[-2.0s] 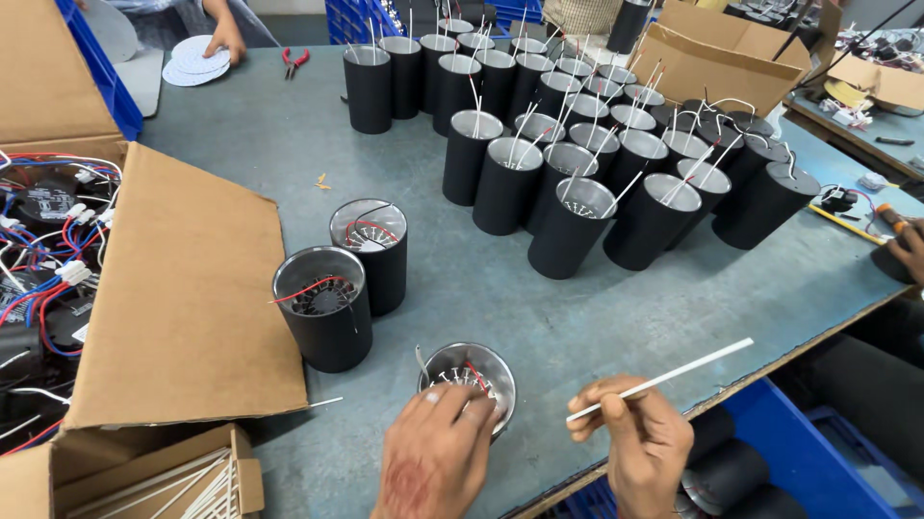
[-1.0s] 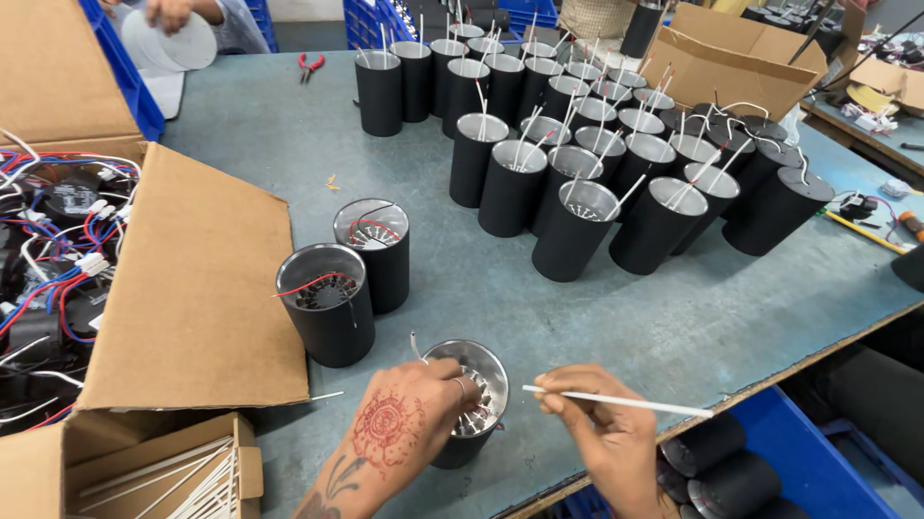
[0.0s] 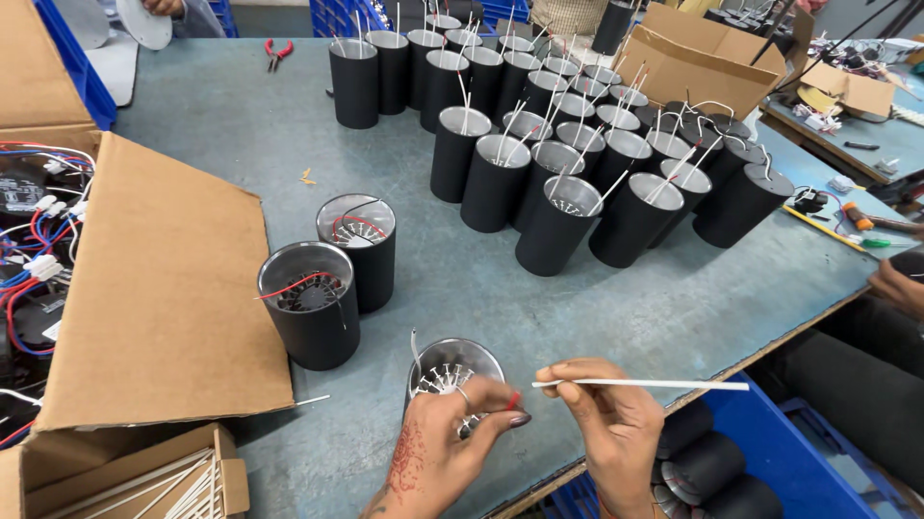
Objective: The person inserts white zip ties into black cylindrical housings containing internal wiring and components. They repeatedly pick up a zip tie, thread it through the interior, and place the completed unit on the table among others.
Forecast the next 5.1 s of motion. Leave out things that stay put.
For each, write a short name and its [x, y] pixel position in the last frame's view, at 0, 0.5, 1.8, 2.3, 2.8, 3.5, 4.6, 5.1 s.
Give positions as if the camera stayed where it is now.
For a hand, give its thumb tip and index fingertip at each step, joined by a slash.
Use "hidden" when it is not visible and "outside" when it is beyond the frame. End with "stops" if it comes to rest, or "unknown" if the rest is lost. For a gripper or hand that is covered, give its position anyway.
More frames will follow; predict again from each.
black cylindrical housing: [455, 389] [454, 388] [459, 394] [461, 393] [441, 409] [464, 401] [466, 429] [465, 429]
thin white tube: [641, 383] [645, 373] [565, 383] [548, 377] [508, 376] [491, 351] [521, 409] [524, 413]
left hand: [516, 417]/[516, 392] [505, 413]/[517, 395] [476, 409]/[489, 399] [483, 399]/[482, 398] [436, 387]/[444, 349] [448, 367]/[453, 336] [500, 416]/[513, 372] [506, 419]/[518, 375]
right hand: [563, 387]/[558, 371] [562, 384]/[557, 370] [506, 398]/[506, 384] [493, 398]/[490, 386] [474, 418]/[481, 403] [519, 437]/[507, 401] [539, 442]/[531, 423] [552, 456]/[540, 440]

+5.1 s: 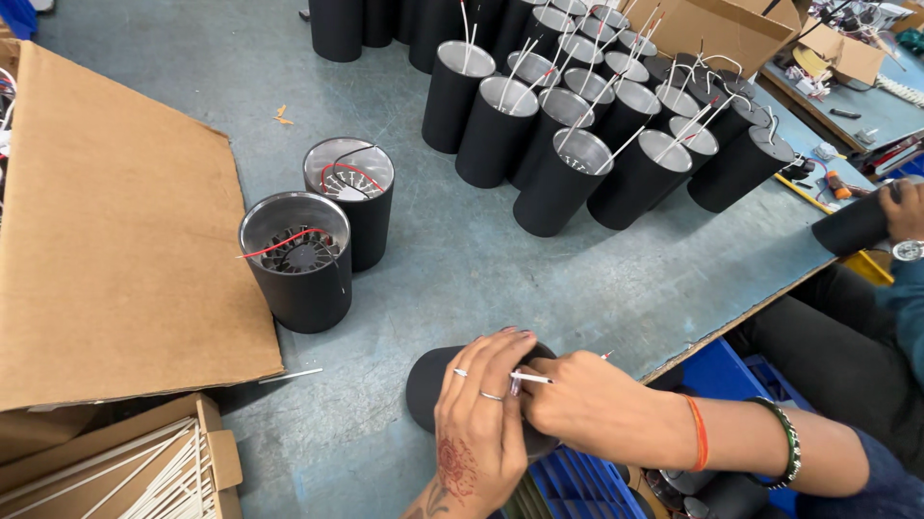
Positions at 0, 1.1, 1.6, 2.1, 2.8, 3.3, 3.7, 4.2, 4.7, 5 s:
black cylindrical housing: [469, 395] [576, 255] [608, 191] [610, 174] hidden hidden hidden hidden hidden hidden
black cylindrical housing: [299, 262] [299, 262] [299, 262] [299, 262] [299, 262] [299, 262] [299, 262] [384, 285] [426, 330] [426, 330]
thin white tube: [530, 378] [644, 224] [659, 151] hidden hidden hidden hidden hidden hidden hidden
small cardboard box of white tubes: [123, 467] [123, 467] [123, 467] [123, 467] [123, 467] outside [151, 518] [135, 408] stops
right hand: [549, 417]/[537, 402] [593, 283]/[594, 253] [617, 200]/[620, 172] [600, 196]/[606, 153] [577, 291]/[580, 282] [541, 259]/[541, 247] [374, 279]/[357, 235] [408, 269]/[403, 251] [457, 256]/[450, 227] [504, 285]/[488, 245]

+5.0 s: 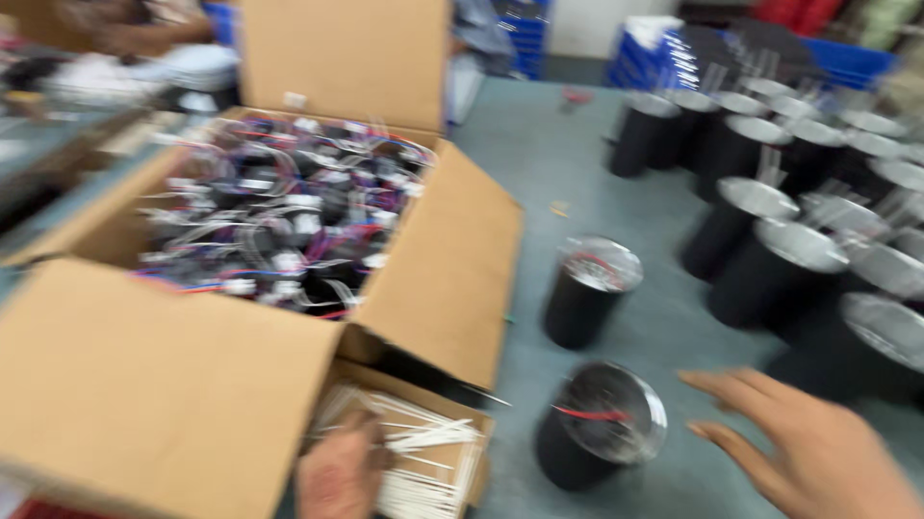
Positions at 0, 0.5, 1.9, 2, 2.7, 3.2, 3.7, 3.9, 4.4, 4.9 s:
black cylindrical housing: [596, 428] [613, 424] [619, 437] [619, 437] [619, 437] [619, 437] [619, 437] [615, 438] [611, 440] [599, 438]
thin white tube: hidden [433, 416] [614, 300] [604, 308] [609, 323] [633, 352] [684, 359] [688, 363] [674, 393] [669, 422]
left hand: [388, 455]/[379, 440] [401, 440]/[393, 432] [610, 301]/[619, 291] [607, 301]/[615, 291] [613, 317]/[615, 306] [648, 367]/[628, 360] [650, 422]/[653, 414] [649, 425]/[650, 414] [642, 409]/[643, 396] [637, 422]/[635, 412]
right hand: [699, 429]/[693, 380] [617, 433]/[614, 416] [628, 390]/[625, 377] [629, 389]/[629, 378] [630, 385]/[633, 377] [643, 379]/[646, 358] [673, 375]/[676, 368] [675, 376]/[680, 372] [660, 401]/[665, 394] [646, 427]/[654, 418]

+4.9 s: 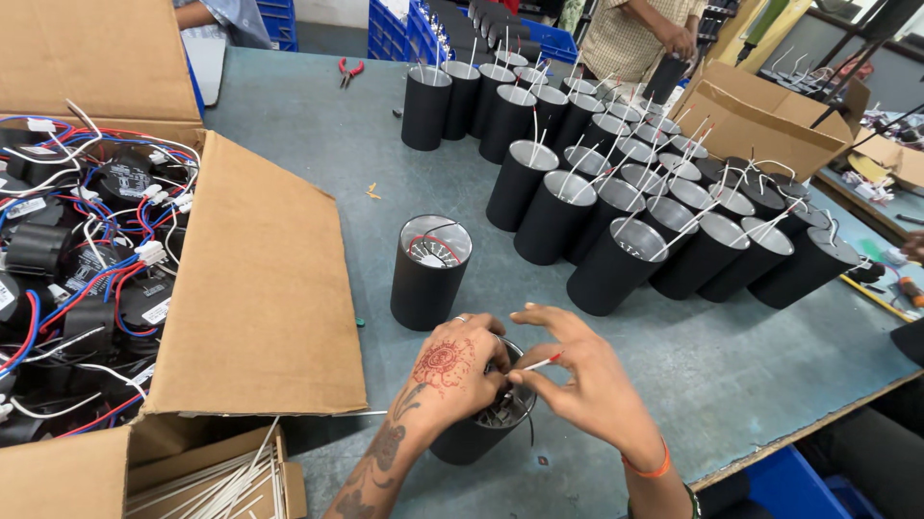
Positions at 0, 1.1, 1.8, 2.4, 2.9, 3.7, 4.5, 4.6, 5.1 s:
black cylindrical housing: [481, 408] [463, 416] [471, 401] [499, 416] [494, 414] [507, 413] stops
left hand: [504, 377]/[500, 369] [513, 363]/[519, 358] [507, 330]/[499, 333] [534, 353]/[526, 340] [543, 350]/[534, 349] [538, 338]/[542, 327] stops
right hand: [514, 380]/[519, 369] [521, 371]/[508, 343] [450, 509]/[449, 484] [402, 456]/[406, 433] outside [565, 312]/[565, 307] [569, 313]/[569, 308] [567, 315]/[567, 310] [559, 318]/[559, 313]

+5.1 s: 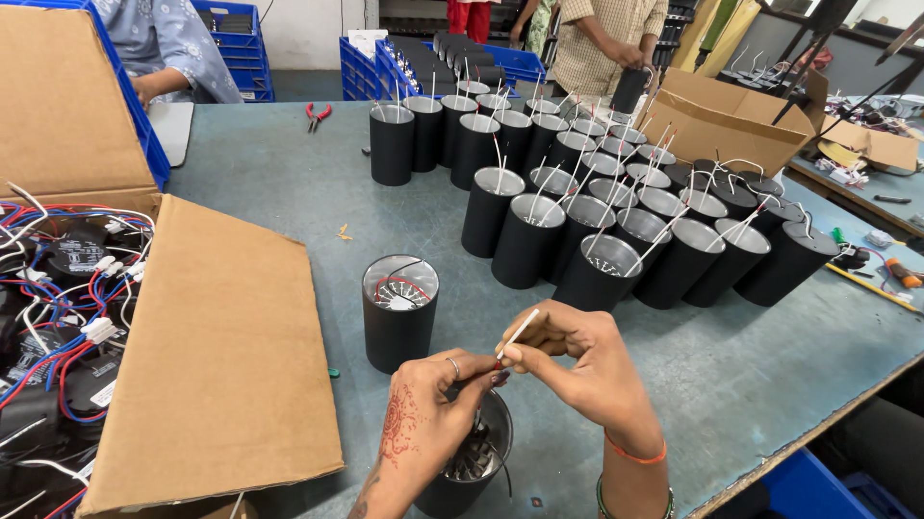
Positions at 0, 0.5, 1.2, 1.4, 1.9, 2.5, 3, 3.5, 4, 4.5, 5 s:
thin white tube: [518, 333] [523, 332] [508, 348] [506, 378] [493, 385] [480, 387] [494, 420] stops
thin white tube: hidden hidden hidden hidden hidden hidden hidden outside [512, 441] [649, 331] [559, 366]
left hand: [493, 374]/[500, 361] [495, 374]/[499, 364] [492, 399]/[492, 392] [483, 393]/[482, 386] [473, 418]/[476, 411] [481, 422]/[479, 412] [378, 435]/[375, 409] outside [509, 458]/[538, 427] [476, 492]/[507, 474] [466, 408]/[471, 399]
right hand: [509, 351]/[510, 345] [513, 350]/[513, 342] [505, 370]/[505, 356] [498, 390]/[498, 379] [493, 399]/[493, 386] [487, 379]/[485, 365] outside/[526, 488] [565, 508]/[521, 455] [496, 449]/[498, 425] [592, 349]/[584, 335] [509, 395]/[500, 380]

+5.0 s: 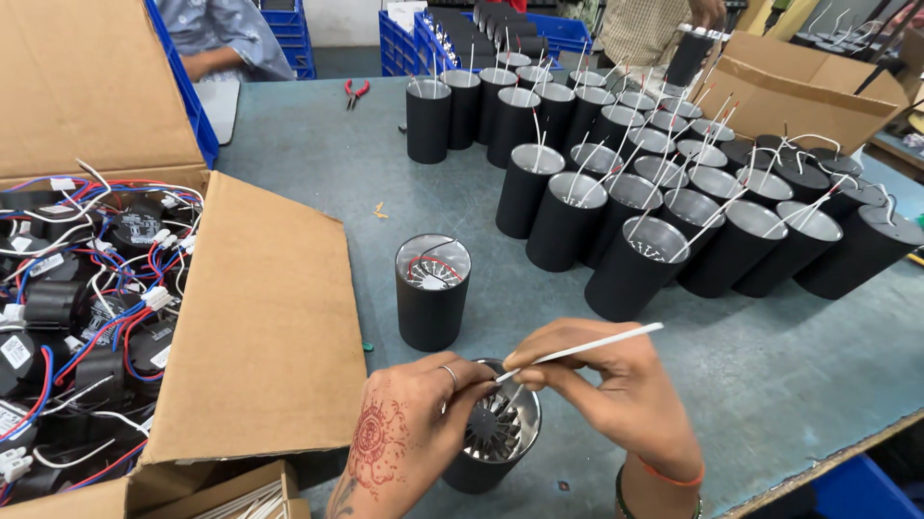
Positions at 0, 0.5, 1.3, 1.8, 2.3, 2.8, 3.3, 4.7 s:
thin white tube: [580, 349] [565, 341] [551, 342] [608, 350] [611, 340] [578, 321] [555, 329] [499, 400]
left hand: [486, 386]/[490, 377] [480, 392]/[485, 381] [466, 406]/[468, 401] [508, 440]/[523, 422] [491, 380]/[492, 377] [474, 374]/[475, 371] [479, 381]/[481, 375] [465, 420]/[472, 405]
right hand: [528, 375]/[519, 360] [518, 373]/[509, 359] [512, 376]/[504, 367] [544, 383]/[541, 365] [549, 375]/[545, 357] [528, 351]/[517, 336] [514, 362]/[510, 350] [484, 423]/[476, 414]

